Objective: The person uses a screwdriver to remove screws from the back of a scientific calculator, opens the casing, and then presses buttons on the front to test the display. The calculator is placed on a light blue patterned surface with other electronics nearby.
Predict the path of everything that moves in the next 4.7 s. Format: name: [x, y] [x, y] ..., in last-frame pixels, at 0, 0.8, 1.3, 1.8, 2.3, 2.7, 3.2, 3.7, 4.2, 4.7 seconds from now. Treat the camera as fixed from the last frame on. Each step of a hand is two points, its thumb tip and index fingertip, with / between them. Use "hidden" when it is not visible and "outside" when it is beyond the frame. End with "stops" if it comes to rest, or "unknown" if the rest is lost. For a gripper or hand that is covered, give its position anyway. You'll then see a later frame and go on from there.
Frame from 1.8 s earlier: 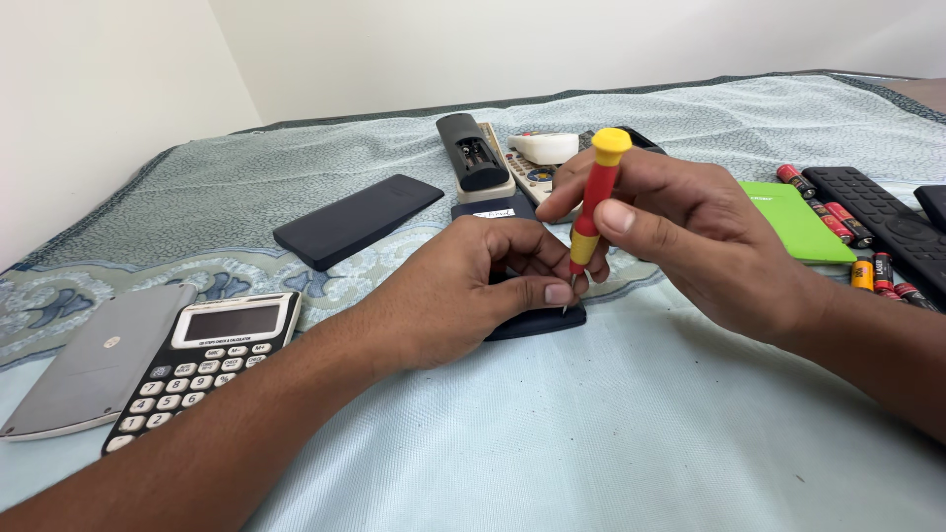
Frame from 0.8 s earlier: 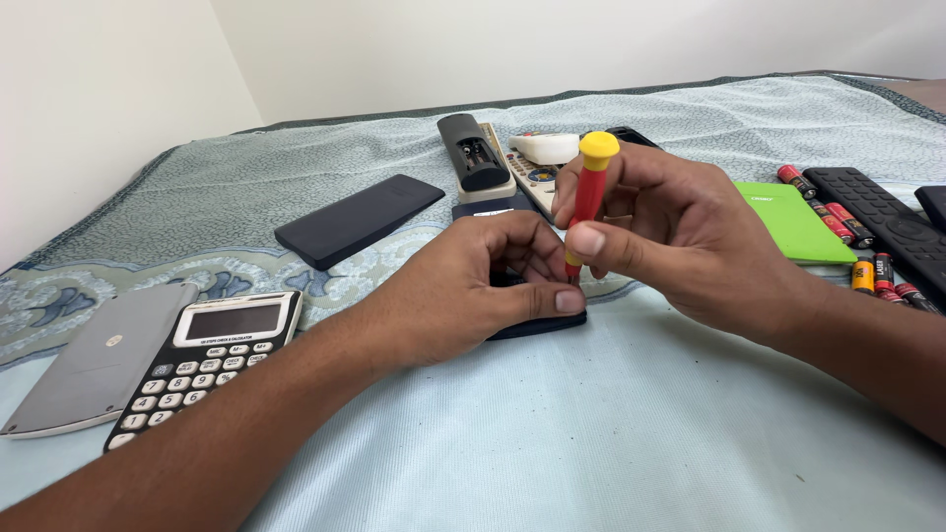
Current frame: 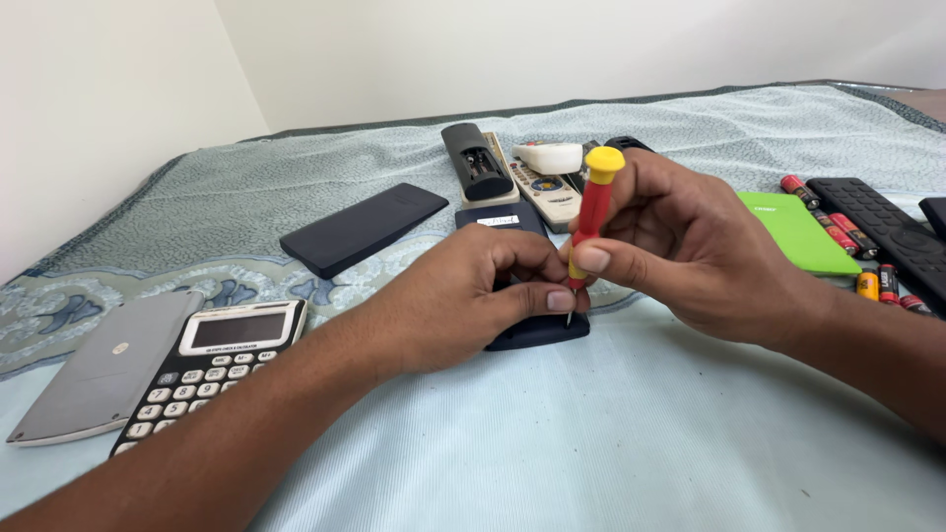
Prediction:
left hand: [576, 299]/[582, 302] [552, 329]/[581, 306] [582, 285]/[586, 262] [588, 262]/[603, 246] [595, 291]/[608, 294] [606, 288]/[610, 284] [590, 296]/[596, 284] [616, 282]/[601, 278] [587, 280]/[587, 272] [621, 257]/[597, 225]
right hand: [589, 256]/[585, 233] [578, 256]/[576, 163] [605, 227]/[595, 149] [617, 220]/[598, 162] [625, 224]/[604, 158] [615, 227]/[601, 156] [616, 225]/[598, 156] [624, 222]/[604, 156] [624, 216]/[604, 153] [644, 199]/[597, 160]

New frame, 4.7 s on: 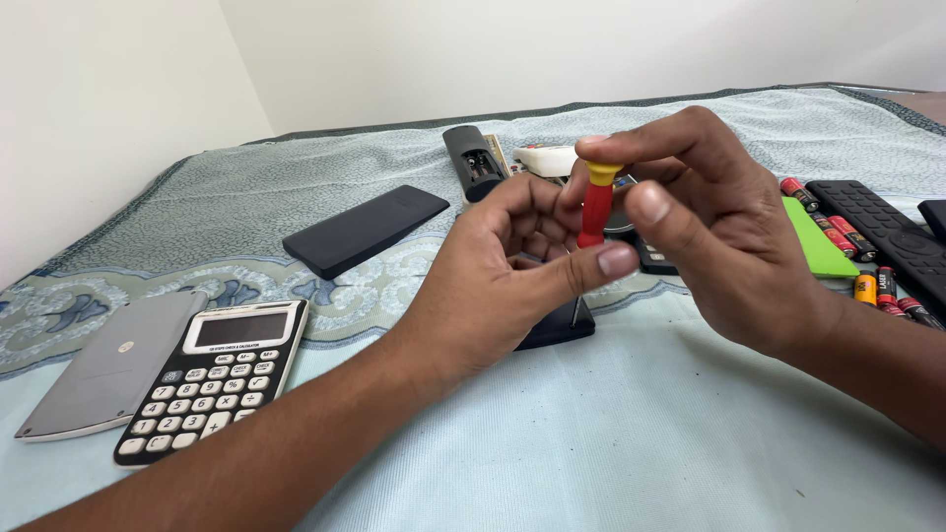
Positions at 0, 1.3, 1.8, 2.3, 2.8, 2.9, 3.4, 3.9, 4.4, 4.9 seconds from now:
left hand: [622, 259]/[598, 227] [603, 215]/[617, 216] [588, 213]/[602, 205] [590, 221]/[602, 205] [590, 226]/[596, 204] [588, 219]/[609, 202] [600, 216]/[600, 214] [605, 216]/[596, 212] [626, 239]/[598, 208] [608, 218]/[612, 193]

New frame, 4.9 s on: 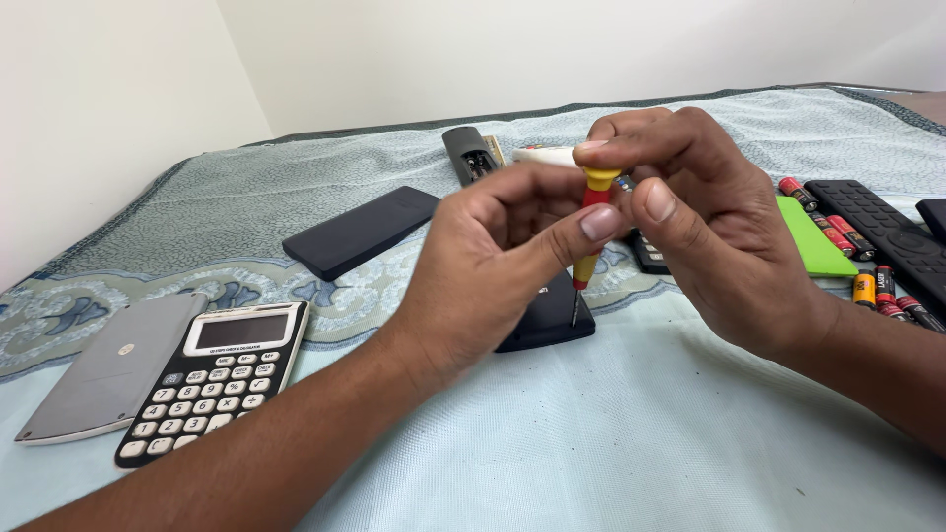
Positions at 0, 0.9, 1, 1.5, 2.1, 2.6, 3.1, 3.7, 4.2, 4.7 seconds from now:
red and yellow screwdriver: [591, 233] [587, 238] [590, 236] [585, 236] [589, 237] [591, 237] [587, 218] [604, 180] [623, 150] [614, 160]
left hand: [608, 219]/[612, 193] [619, 212]/[607, 203] [604, 210]/[610, 207] [624, 222]/[598, 201] [623, 226]/[601, 196] [588, 216]/[602, 202] [438, 252]/[438, 251] [462, 278]/[442, 281] [487, 202]/[499, 221] [503, 209]/[511, 225]
right hand: [645, 192]/[599, 174] [649, 198]/[595, 185] [653, 197]/[599, 180] [654, 201]/[596, 190] [657, 206]/[597, 184] [634, 217]/[598, 174] [582, 250]/[585, 130] [608, 188]/[630, 99] [659, 139]/[693, 97] [643, 147]/[675, 102]

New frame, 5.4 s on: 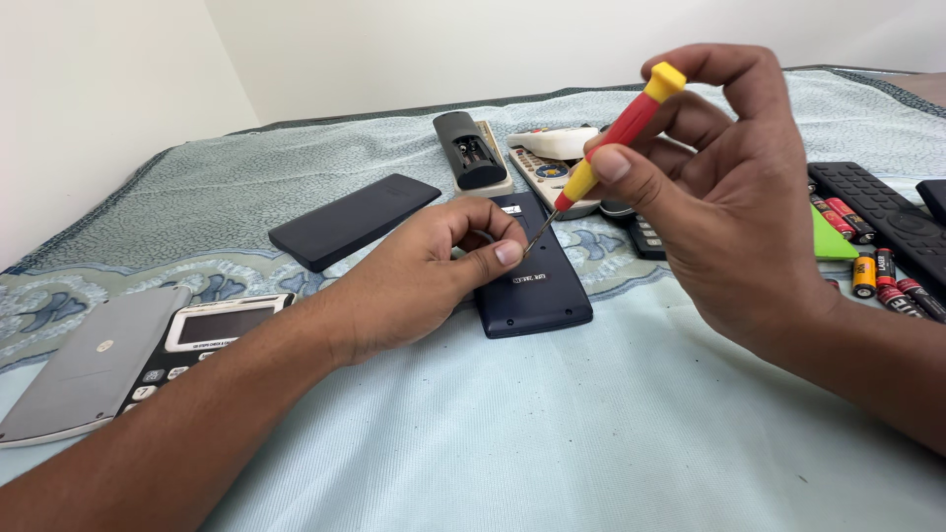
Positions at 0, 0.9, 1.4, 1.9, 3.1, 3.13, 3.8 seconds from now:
red and yellow screwdriver: [600, 157] [539, 211] [536, 217] [524, 223] [525, 224] [523, 224] [511, 227]
left hand: [520, 246]/[522, 261] [504, 313]/[504, 309] [498, 320]/[510, 307] [509, 305]/[514, 278] [538, 271]/[520, 240] [536, 264]/[519, 235] [518, 191]/[523, 185]
right hand: [610, 149]/[660, 68] [543, 220]/[579, 135] [537, 228]/[574, 136] [534, 232]/[537, 125] [525, 209]/[541, 145] [532, 201]/[537, 145] [547, 182]/[522, 163]

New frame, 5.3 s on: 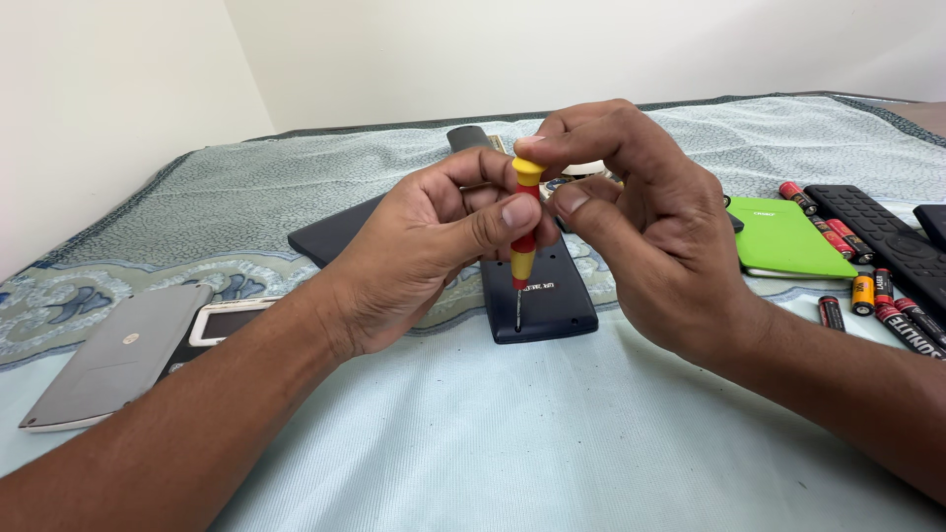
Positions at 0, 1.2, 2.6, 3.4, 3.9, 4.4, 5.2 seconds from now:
left hand: [526, 198]/[544, 196] [501, 181]/[558, 202] [528, 206]/[539, 198] [513, 198]/[540, 196] [522, 191]/[538, 194] [518, 195]/[534, 190] [522, 188]/[541, 191]

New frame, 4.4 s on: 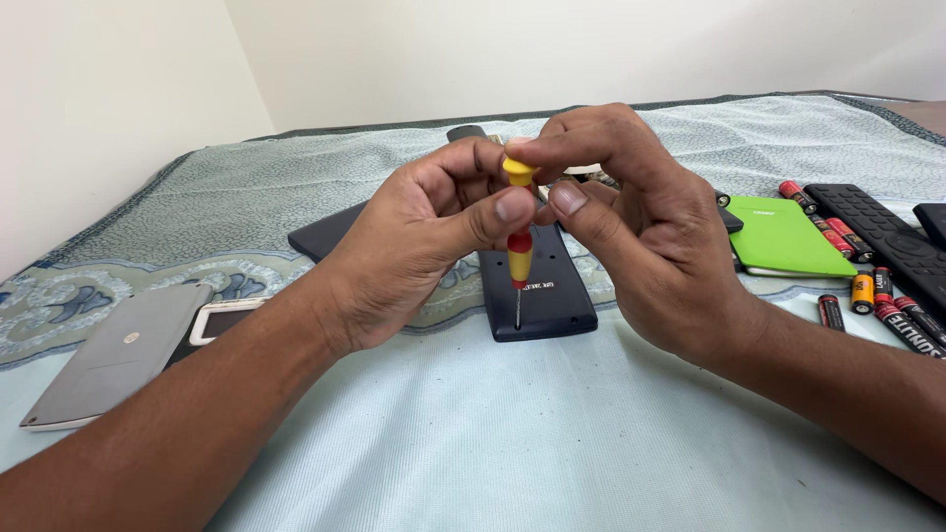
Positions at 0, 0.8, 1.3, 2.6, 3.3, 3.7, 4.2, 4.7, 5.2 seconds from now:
left hand: [518, 196]/[534, 191] [521, 189]/[541, 191] [511, 190]/[511, 193] [544, 201]/[519, 197] [529, 199]/[512, 187] [540, 207]/[519, 191] [539, 203]/[519, 196] [542, 208]/[518, 199] [529, 200]/[514, 192]
right hand: [559, 199]/[532, 175] [559, 202]/[531, 179] [519, 267]/[494, 202] [517, 314]/[502, 325] [516, 311]/[501, 317] stops

